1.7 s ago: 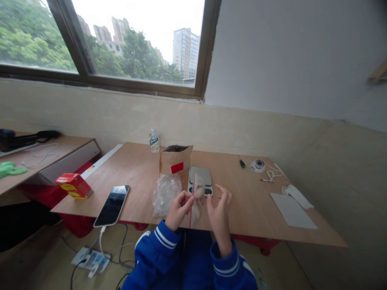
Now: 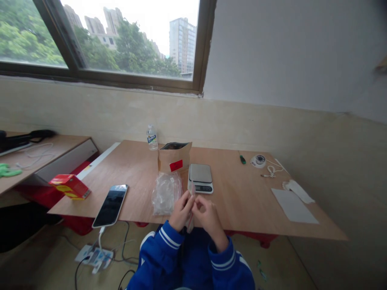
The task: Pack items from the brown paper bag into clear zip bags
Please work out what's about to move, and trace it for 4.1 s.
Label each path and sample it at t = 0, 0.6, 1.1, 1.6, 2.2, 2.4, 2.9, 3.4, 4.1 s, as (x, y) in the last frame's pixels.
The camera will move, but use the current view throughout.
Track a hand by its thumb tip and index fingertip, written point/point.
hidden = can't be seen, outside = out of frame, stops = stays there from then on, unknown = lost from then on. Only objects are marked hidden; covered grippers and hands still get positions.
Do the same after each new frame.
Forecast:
clear zip bag with red seal: (191, 207) (197, 199) (172, 195) (172, 196) (174, 196) (174, 197) (174, 194) (174, 193) (179, 189)
handful of beige and brown dried pieces: hidden (192, 195) (171, 191) (173, 188) (175, 184) (176, 187) (188, 141) (171, 145) (174, 149)
left hand: (196, 197)/(191, 205) (181, 194)/(192, 194) (163, 186)/(175, 184) (168, 189)/(174, 187) (169, 189)/(170, 181) (167, 188)/(171, 181) (168, 189)/(168, 181) (165, 189)/(170, 181) (173, 193)/(172, 182)
right hand: (193, 203)/(192, 210) (214, 187)/(208, 194) (178, 185)/(171, 181) unknown

